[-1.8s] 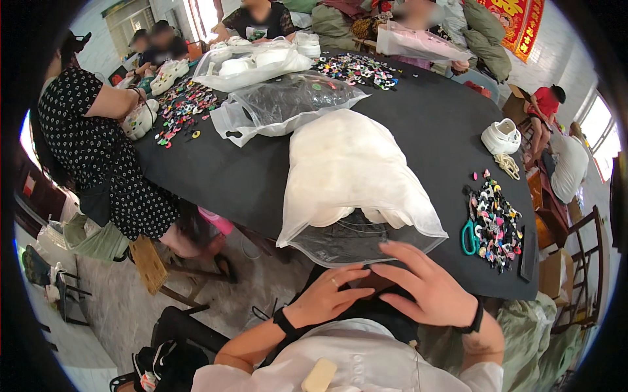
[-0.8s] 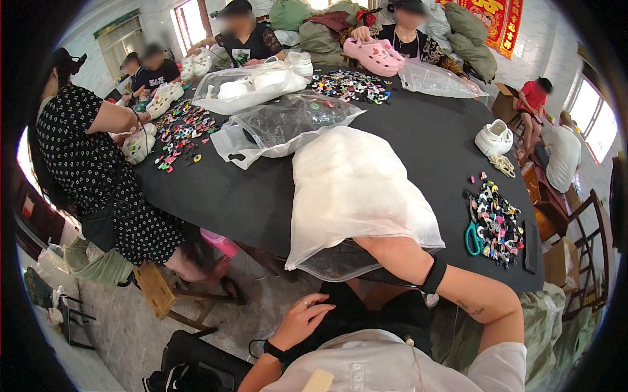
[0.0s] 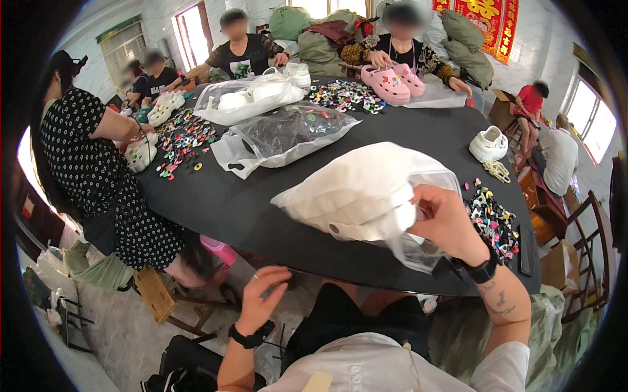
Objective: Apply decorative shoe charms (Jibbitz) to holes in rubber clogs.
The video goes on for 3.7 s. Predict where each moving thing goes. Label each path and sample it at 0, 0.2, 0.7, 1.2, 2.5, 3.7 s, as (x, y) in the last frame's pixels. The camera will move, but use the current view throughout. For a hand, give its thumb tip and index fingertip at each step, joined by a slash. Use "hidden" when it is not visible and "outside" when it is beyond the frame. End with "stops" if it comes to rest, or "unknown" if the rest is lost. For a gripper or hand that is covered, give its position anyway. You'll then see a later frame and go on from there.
translucent plastic slipper bag: (368, 196) (388, 190) (386, 248) (361, 222) (358, 230) (357, 226)
white clog with yellow and cupcake charms: (351, 208) (369, 191) (386, 212) (389, 199) (379, 203) (516, 200)
white clog with orange flower charm: (368, 171) (394, 260) (378, 277) (371, 256) (370, 258) (494, 253)
left hand: (284, 288)/(286, 272) (280, 257)/(262, 225) (305, 236)/(311, 243) (265, 194)/(266, 195) (303, 224)/(308, 205) (311, 227)/(298, 208)
right hand: (405, 228)/(406, 209) (440, 231)/(430, 196) (447, 247)/(436, 235) (435, 245)/(429, 229) (412, 256)/(417, 229) (543, 257)/(549, 241)

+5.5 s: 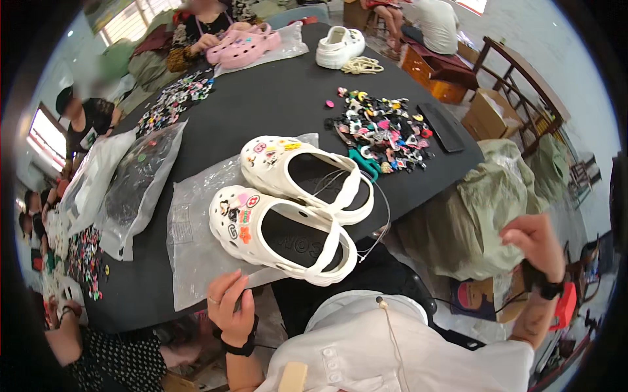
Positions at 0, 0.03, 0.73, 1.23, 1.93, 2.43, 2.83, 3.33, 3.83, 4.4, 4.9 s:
white clog with orange flower charm: (281, 235) (281, 235) (281, 235) (281, 235) (281, 235) (281, 235) (281, 235) (254, 212) (253, 210) (252, 211) (256, 220)
teal-handled scissors: (361, 161) (361, 161) (361, 161) (361, 161) (361, 161) (361, 161) (361, 161) (361, 161) (369, 155) (370, 161) (399, 135)
thin clear plastic tie: (381, 235) (381, 235) (381, 235) (381, 235) (381, 235) (381, 235) (381, 235) (381, 235) (381, 235) (353, 236) (345, 237)
left hand: (247, 290)/(245, 279) (245, 291)/(244, 281) (240, 314)/(243, 308) (237, 321)/(239, 316) (241, 325)/(242, 317) (248, 335)/(247, 319) (352, 306)/(367, 280) (312, 274)/(327, 254) (328, 261)/(332, 250) (333, 262)/(335, 249) (329, 260)/(325, 248)
right hand: (507, 236)/(509, 238) (516, 236)/(518, 239) (453, 238)/(454, 236) (416, 300)/(413, 289) (476, 345)/(472, 340) (438, 249)/(432, 242) (375, 159)/(369, 151) (374, 172)/(383, 156) (388, 165)/(393, 158) (378, 171)/(371, 149) (406, 134)/(390, 120)

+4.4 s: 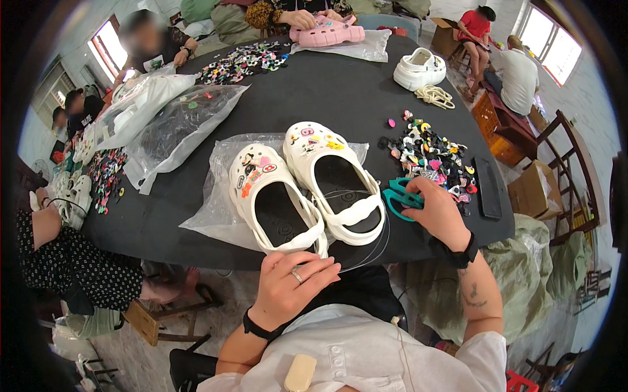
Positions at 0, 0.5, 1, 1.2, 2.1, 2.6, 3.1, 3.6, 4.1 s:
teal-handled scissors: (404, 197) (441, 184) (416, 271) (409, 283) (412, 256) (463, 210) (442, 200) stops
thin clear plastic tie: (359, 264) (351, 263) (333, 272) (332, 275) (301, 307) (359, 313) (405, 314) (425, 316) (482, 354)
left hand: (330, 279)/(337, 268) (328, 276)/(328, 265) (309, 287)/(307, 278) (310, 292)/(307, 282) (247, 309)/(243, 306) (196, 281)/(191, 266) (375, 314)/(386, 312) (391, 324)/(404, 320) (364, 303)/(370, 301)
right hand: (408, 208)/(410, 186) (448, 185)/(438, 165) (425, 305)/(401, 259) (434, 320)/(389, 271) (402, 265)/(406, 231) (427, 204)/(437, 182) (400, 321)/(391, 315) (419, 316)/(416, 310) (482, 355)/(481, 353)

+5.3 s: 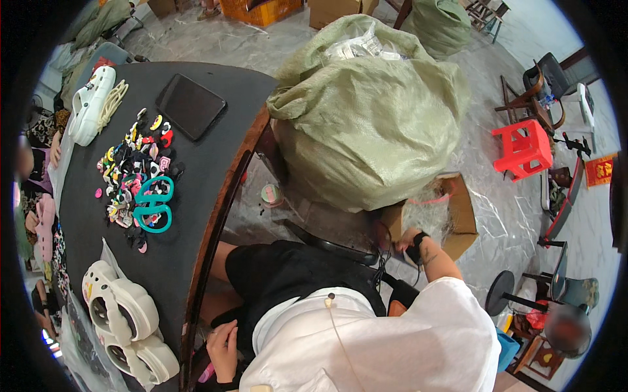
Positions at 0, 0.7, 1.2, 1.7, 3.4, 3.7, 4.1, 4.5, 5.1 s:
white clog with yellow and cupcake charms: (120, 302) (120, 302) (120, 302) (120, 302) (142, 348) (140, 356) (133, 350) stops
white clog with orange flower charm: (137, 353) (137, 353) (137, 353) (137, 353) (136, 324) (125, 333) (132, 309) (131, 319) (128, 321)
open cardboard box of plastic scraps: (432, 218) (404, 233) (365, 255) (365, 255) hidden hidden hidden hidden hidden
pink heart shoe charm: hidden hidden hidden (128, 384) (128, 384) (128, 384) (128, 384) (128, 384) (129, 370)
left hand: (230, 337)/(228, 331) (222, 337)/(221, 331) (224, 344)/(219, 335) (214, 387)/(204, 383) outside outside/(152, 386) (181, 386)/(139, 371) (178, 385)/(139, 372) (184, 388)/(139, 386)
right hand: (371, 256)/(375, 257) (394, 243)/(397, 249) (376, 195)/(383, 191) (232, 279)/(233, 272) (108, 321)/(113, 333) (108, 305)/(80, 303) (189, 332)/(147, 291) (174, 329)/(136, 282) (153, 339)/(144, 315)

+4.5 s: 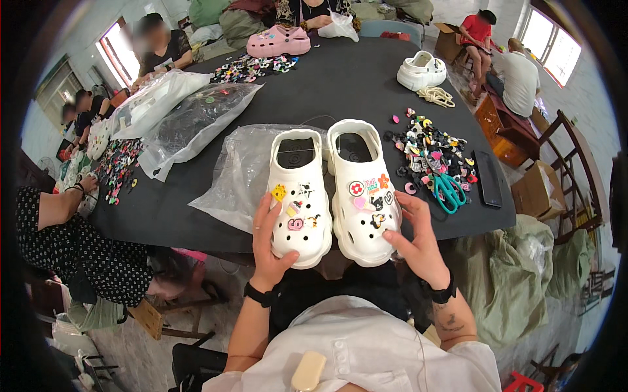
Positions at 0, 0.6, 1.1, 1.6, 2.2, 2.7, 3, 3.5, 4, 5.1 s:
pink heart shoe charm: (360, 203) (356, 200) (395, 181) hidden hidden hidden hidden hidden hidden hidden
left hand: (299, 251)/(278, 204) (302, 258)/(257, 204) (350, 263)/(363, 245) (344, 257)/(362, 242) (343, 257)/(358, 245) (344, 256)/(359, 246) (345, 258)/(361, 247) (345, 259)/(359, 247) (318, 237)/(294, 225) (319, 235)/(307, 227)
right hand: (383, 236)/(402, 193) (355, 218)/(377, 206) (407, 186)/(400, 202) (456, 170)/(460, 167) (362, 223)/(392, 212) (374, 217)/(380, 212) (376, 218)/(380, 210) (379, 216)/(386, 213) (389, 210)/(397, 218) (375, 245)/(389, 227)

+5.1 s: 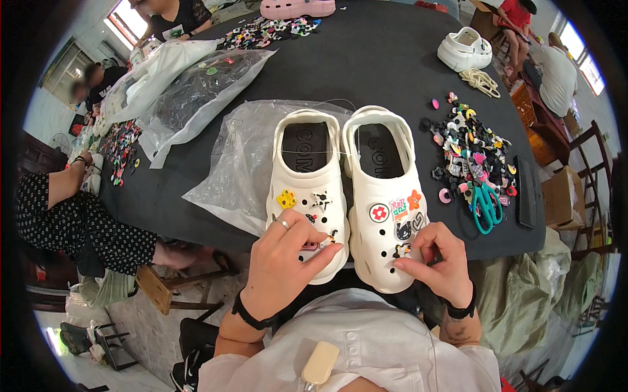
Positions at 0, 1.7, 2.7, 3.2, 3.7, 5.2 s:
left hand: (332, 249)/(317, 240) (303, 238)/(295, 234) (304, 248)/(299, 239) (311, 248)/(302, 239) (332, 269)/(318, 233) (329, 260)/(304, 232)

